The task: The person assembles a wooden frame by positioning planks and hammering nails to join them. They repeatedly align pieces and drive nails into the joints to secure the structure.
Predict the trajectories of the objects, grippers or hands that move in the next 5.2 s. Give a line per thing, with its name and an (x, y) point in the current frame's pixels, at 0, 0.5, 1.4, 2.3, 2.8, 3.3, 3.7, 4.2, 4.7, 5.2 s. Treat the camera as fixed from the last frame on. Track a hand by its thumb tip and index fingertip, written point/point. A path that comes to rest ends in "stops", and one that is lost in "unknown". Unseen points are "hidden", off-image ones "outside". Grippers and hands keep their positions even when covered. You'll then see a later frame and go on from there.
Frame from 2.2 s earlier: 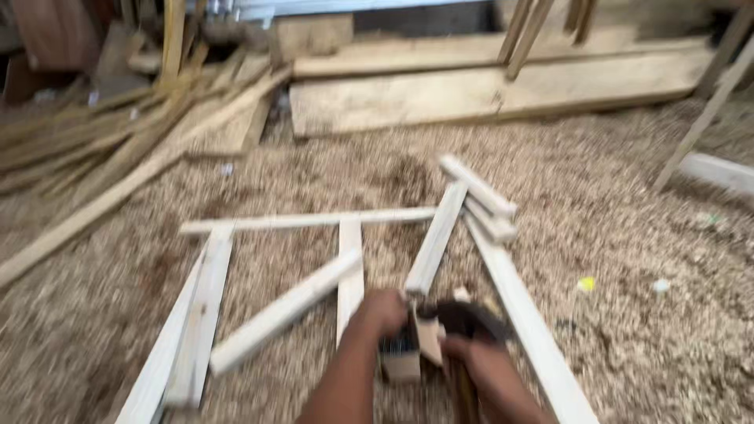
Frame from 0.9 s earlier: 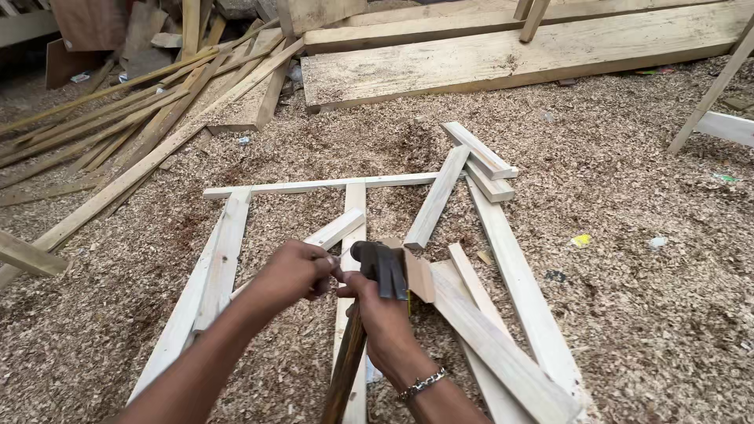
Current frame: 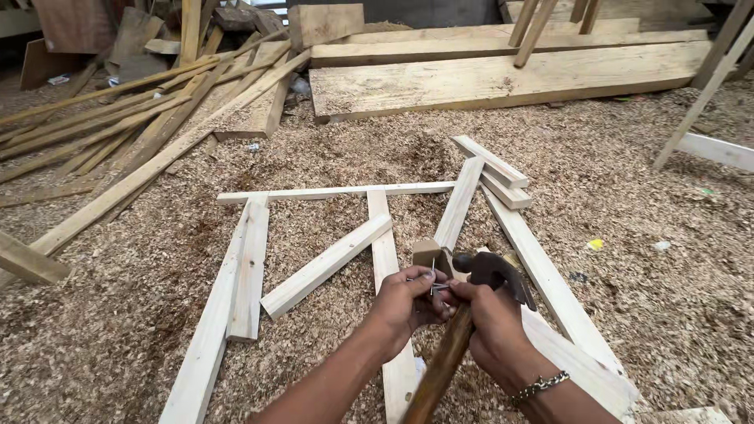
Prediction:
claw hammer with wooden handle: (454, 342) (453, 337) (443, 341) (433, 342) (423, 341) (425, 350) (408, 348) (410, 379) (415, 396) (415, 412)
handful of nails: (434, 283) (415, 300) (434, 302) hidden hidden hidden hidden (345, 319) hidden hidden
left hand: (428, 278)/(439, 282) (398, 271)/(405, 281) (419, 291)/(431, 287) (430, 280)/(440, 281) (423, 293)/(426, 293) (428, 308)/(444, 326) (420, 316)/(430, 336) (351, 291)/(354, 302) (354, 301)/(352, 307) (332, 306)/(307, 284)
right hand: (455, 284)/(447, 287) (439, 298)/(433, 298) (447, 306)/(437, 308) (451, 303)/(440, 305) (449, 289)/(432, 286) (431, 300)/(419, 307) (410, 282)/(397, 293) (394, 340)/(393, 341) (390, 352)/(393, 356) (390, 357)/(390, 359)

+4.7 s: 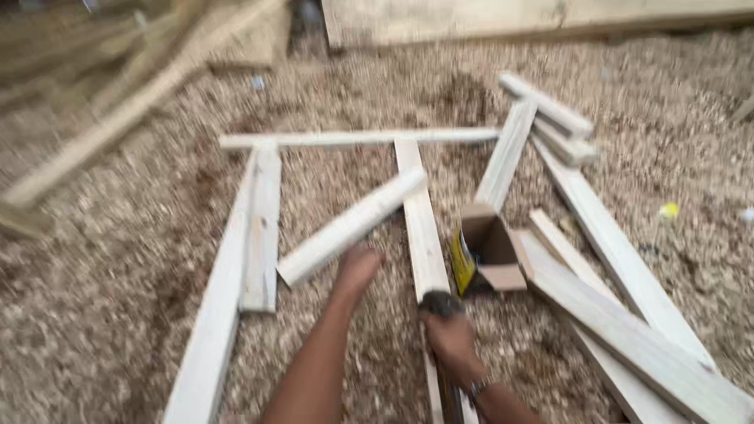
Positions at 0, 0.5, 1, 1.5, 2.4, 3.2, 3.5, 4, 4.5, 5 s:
claw hammer with wooden handle: (448, 365) (449, 383) (450, 384) (452, 383) (443, 378) (449, 373) (454, 378) (517, 355) outside (670, 405)
short thick wooden plank: (353, 225) (353, 225) (355, 227) (361, 254) (377, 291) (337, 234) (362, 239) (445, 333) outside outside
left hand: (381, 260)/(378, 266) (354, 264)/(327, 239) (324, 242)/(306, 224) (354, 289)/(340, 287) (345, 338)/(346, 332) (335, 219)/(321, 205) (367, 212)/(349, 198) (446, 273)/(427, 226) (554, 391)/(533, 312) (525, 375)/(497, 299)
right hand: (421, 318)/(424, 322) (421, 324)/(420, 325) (424, 325)/(427, 329) (424, 318)/(427, 324) (415, 304)/(421, 306) (418, 303)/(423, 305) (434, 314)/(437, 319) (471, 281)/(467, 273) (617, 358)/(575, 219) (540, 341)/(522, 229)

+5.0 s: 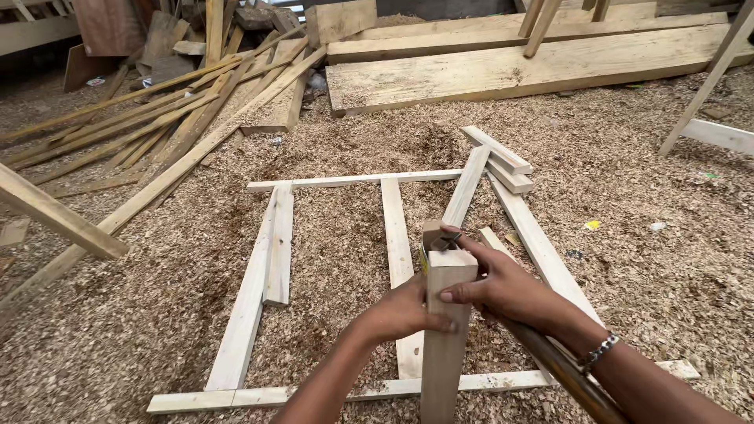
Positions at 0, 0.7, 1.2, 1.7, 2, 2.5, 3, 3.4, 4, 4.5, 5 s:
claw hammer with wooden handle: (524, 333) (521, 329) (525, 325) (528, 322) (530, 344) (507, 344) (509, 330) (482, 339) (484, 343) (487, 354) (483, 367)
short thick wooden plank: (445, 342) (433, 338) (437, 336) (441, 336) (441, 350) (434, 351) (447, 327) (427, 319) (430, 331) (430, 341) (431, 360)
pale wooden frame: (399, 257) (399, 257) (398, 253) (402, 247) (411, 226) (407, 209) (412, 192) (412, 201) (411, 203) (415, 205) (413, 220)
left hand: (450, 332)/(440, 288) (396, 387)/(395, 374) (389, 395)/(382, 389) (387, 366)/(384, 361) (410, 307)/(387, 298) (397, 259)/(367, 255) (398, 221)/(383, 225) (399, 236)/(381, 241) (417, 265)/(409, 268) (422, 256)/(417, 254) (430, 279)/(422, 273)
right hand: (443, 295)/(444, 233) (418, 302)/(417, 226) (425, 297)/(424, 227) (432, 297)/(432, 226) (431, 316)/(431, 236) (419, 334)/(446, 225) (443, 289)/(465, 245) (424, 290)/(443, 272) (431, 279)/(434, 270) (434, 282)/(436, 277) (433, 297)/(439, 288)

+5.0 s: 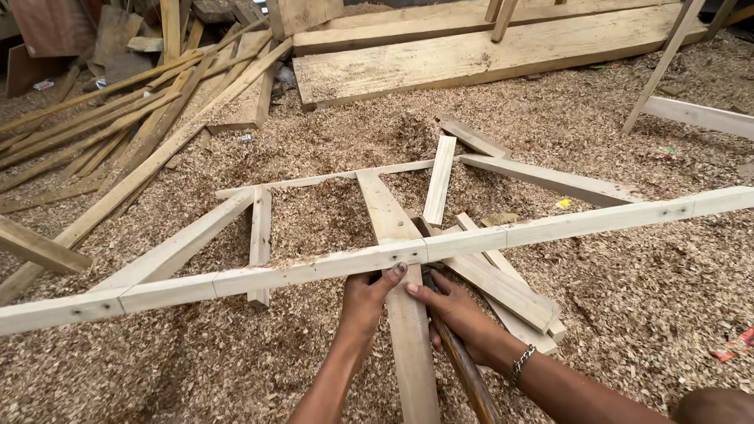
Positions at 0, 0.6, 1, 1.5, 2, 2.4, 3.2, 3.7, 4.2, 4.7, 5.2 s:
claw hammer with wooden handle: (455, 351) (488, 362) (511, 354) (514, 395) stops
short thick wooden plank: (411, 347) (414, 354) (416, 363) (414, 370) (414, 368) (415, 364) (485, 303) (501, 313) (434, 340) (428, 345) (422, 343)
left hand: (405, 268)/(399, 262) (406, 267)/(405, 257) (414, 269)/(406, 258) (416, 272)/(402, 265) (393, 264)/(395, 272) (395, 261)/(395, 264) (377, 270)/(381, 272) (382, 279)/(384, 274) (396, 263)/(394, 252) (425, 266)/(408, 249) (424, 270)/(403, 271)
right hand: (410, 286)/(417, 276) (440, 325)/(449, 291) (468, 347)/(460, 328) (441, 351)/(425, 312) (408, 388)/(424, 366) (402, 370)/(412, 344) (465, 307)/(447, 285) (446, 357)/(438, 330) (410, 409)/(412, 384) (410, 394)/(389, 369) (417, 381)/(401, 365)

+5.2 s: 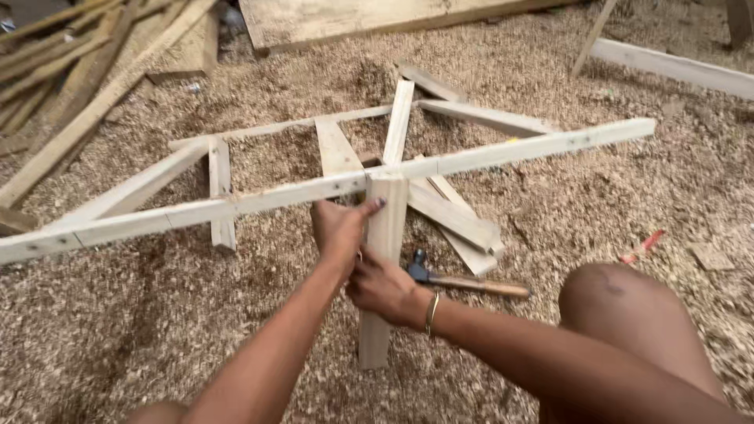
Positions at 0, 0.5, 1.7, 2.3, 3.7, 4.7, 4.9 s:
short thick wooden plank: (381, 269) (380, 267) (376, 274) (364, 272) (368, 264) (358, 260) (361, 262)
left hand: (379, 200)/(361, 204) (383, 203)/(362, 209) (373, 209)/(350, 203) (358, 201)/(348, 190) (341, 191)/(349, 198) (330, 191)/(339, 203) (334, 189)/(337, 191)
right hand: (379, 302)/(364, 291) (382, 286)/(362, 274) (389, 196)/(392, 183) (368, 195)/(378, 193) (366, 184)/(357, 187) (353, 188)/(344, 191) (357, 187)/(346, 189)

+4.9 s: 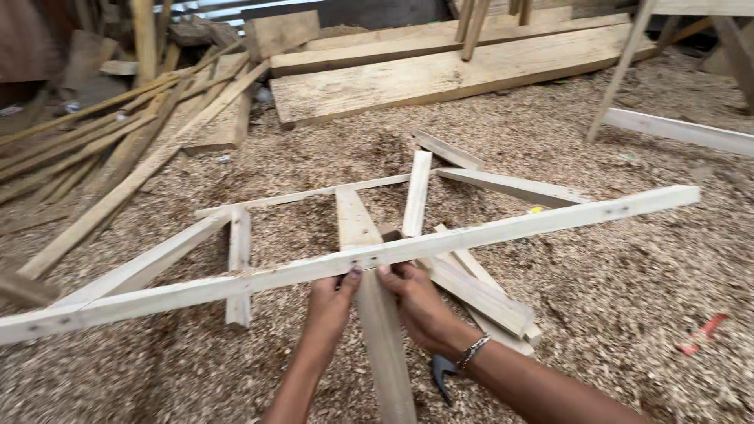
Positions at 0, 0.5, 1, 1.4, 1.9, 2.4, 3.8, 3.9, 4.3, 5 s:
left hand: (357, 269)/(360, 269) (360, 272)/(363, 276) (360, 265)/(370, 273) (361, 269)/(369, 276) (369, 272)/(373, 276) (368, 267)/(369, 269) (370, 265)/(369, 263) (371, 267)/(368, 263) (369, 270)/(368, 266) (369, 273)/(365, 272)

